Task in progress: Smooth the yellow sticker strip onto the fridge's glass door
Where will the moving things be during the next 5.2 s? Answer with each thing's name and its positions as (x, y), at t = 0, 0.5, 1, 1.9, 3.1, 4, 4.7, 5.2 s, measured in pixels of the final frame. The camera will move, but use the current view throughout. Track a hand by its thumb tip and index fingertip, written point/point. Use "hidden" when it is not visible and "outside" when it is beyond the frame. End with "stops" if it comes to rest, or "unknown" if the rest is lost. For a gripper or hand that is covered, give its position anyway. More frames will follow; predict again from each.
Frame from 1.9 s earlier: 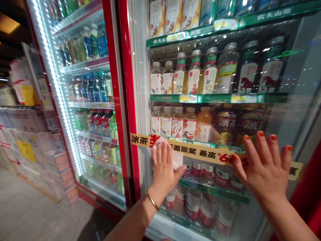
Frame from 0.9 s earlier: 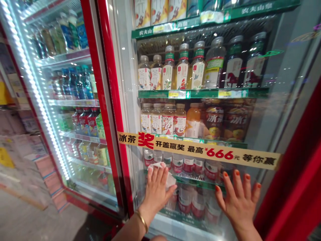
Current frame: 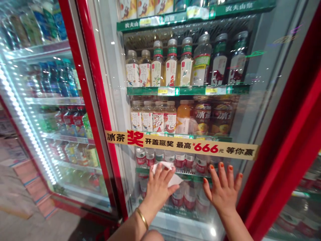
white tissue: (167, 174) (164, 174) (153, 172) (138, 169) (172, 157) (181, 155) (124, 173) (131, 170)
left hand: (174, 180)/(173, 165) (173, 179)/(172, 164) (165, 175)/(160, 158) (153, 169)/(141, 155) (183, 171)/(178, 148) (189, 170)/(184, 150) (145, 177)/(130, 165) (148, 176)/(127, 169)

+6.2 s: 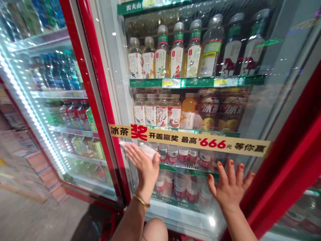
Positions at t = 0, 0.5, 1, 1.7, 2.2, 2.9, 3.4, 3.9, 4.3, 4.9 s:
white tissue: (141, 151) (155, 146) (173, 162) (187, 161) (231, 164) (198, 152) (195, 164) (228, 161) (244, 162) (250, 158)
left hand: (159, 158)/(137, 150) (169, 155)/(147, 143) (178, 165)/(166, 148) (189, 165)/(180, 148) (154, 166)/(158, 156) (151, 151)/(148, 140) (151, 152)/(147, 140) unknown
right hand: (209, 174)/(218, 164) (209, 173)/(219, 164) (208, 173)/(218, 164) (211, 173)/(221, 165) (201, 161)/(223, 148) (183, 163)/(196, 145) (180, 173)/(188, 153) (196, 164)/(219, 148) (204, 160)/(234, 145) (218, 163)/(251, 149)

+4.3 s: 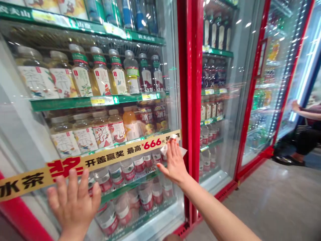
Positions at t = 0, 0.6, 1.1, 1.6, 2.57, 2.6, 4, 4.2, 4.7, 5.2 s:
white tissue: (174, 149) (176, 144) (176, 148) (176, 164) (167, 163) (172, 158) (176, 149) (154, 144) (137, 160) (148, 163)
left hand: (98, 182)/(84, 172) (98, 182)/(86, 171) (99, 181)/(88, 166) (98, 181)/(91, 164) (98, 188)/(87, 178) (98, 189)/(87, 178) (99, 186)/(88, 178) (98, 187)/(88, 178) (101, 193)/(87, 187) (102, 194)/(88, 188)
right hand: (153, 160)/(166, 140) (162, 157)/(175, 139) (164, 159)/(175, 142) (162, 173)/(173, 156) (152, 180)/(158, 157) (154, 173)/(163, 152) (157, 161)/(165, 143) (139, 164)/(146, 143) (125, 178)/(125, 156) (135, 179)/(137, 155)

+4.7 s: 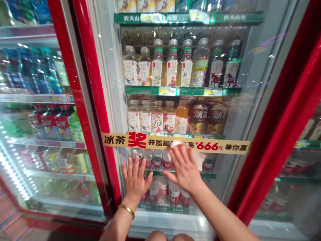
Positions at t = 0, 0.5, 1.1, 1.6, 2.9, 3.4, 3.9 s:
white tissue: (188, 155) (197, 164) (221, 177) (229, 174) (237, 163) (248, 150) (243, 154)
right hand: (173, 167)/(178, 147) (180, 172)/(187, 150) (197, 178)/(209, 164) (202, 175)/(220, 164) (212, 163)/(235, 154) (218, 155)/(244, 142) (218, 162)/(244, 148)

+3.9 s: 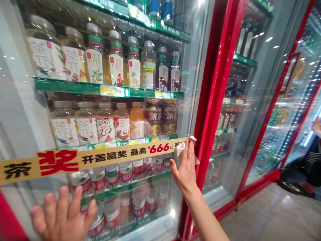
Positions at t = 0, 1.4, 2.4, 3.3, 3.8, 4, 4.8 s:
white tissue: (187, 150) (54, 179) (164, 166) (179, 182) (179, 153) (176, 139) (178, 119)
left hand: (94, 201)/(79, 193) (97, 214)/(96, 202) (81, 171)/(66, 156) unknown
right hand: (170, 162)/(187, 145) (26, 227)/outside (145, 176)/(153, 157) (164, 185)/(180, 173) (156, 165)/(170, 146) (153, 154)/(172, 133) (157, 135)/(166, 110)

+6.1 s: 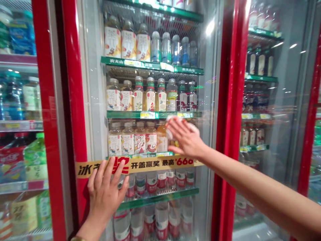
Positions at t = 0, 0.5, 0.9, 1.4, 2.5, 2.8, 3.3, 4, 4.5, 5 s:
white tissue: (182, 128) (176, 119) (135, 128) (162, 123) (190, 183) (207, 190) (206, 199) (163, 213) (179, 207) (197, 199)
left hand: (127, 175)/(123, 161) (127, 174)/(122, 161) (123, 173)/(107, 162) (123, 174)/(107, 163) (125, 177)/(120, 162) (124, 177)/(120, 163) (125, 177)/(120, 163) (125, 178)/(119, 163) (130, 191)/(132, 177) (148, 207)/(152, 194)
right hand: (170, 145)/(168, 122) (161, 136)/(159, 115) (124, 143)/(113, 127) (150, 136)/(149, 117) (173, 192)/(186, 177) (186, 193)/(200, 183) (184, 206)/(198, 195) (151, 231)/(155, 207) (171, 215)/(175, 197) (181, 204)/(189, 189)

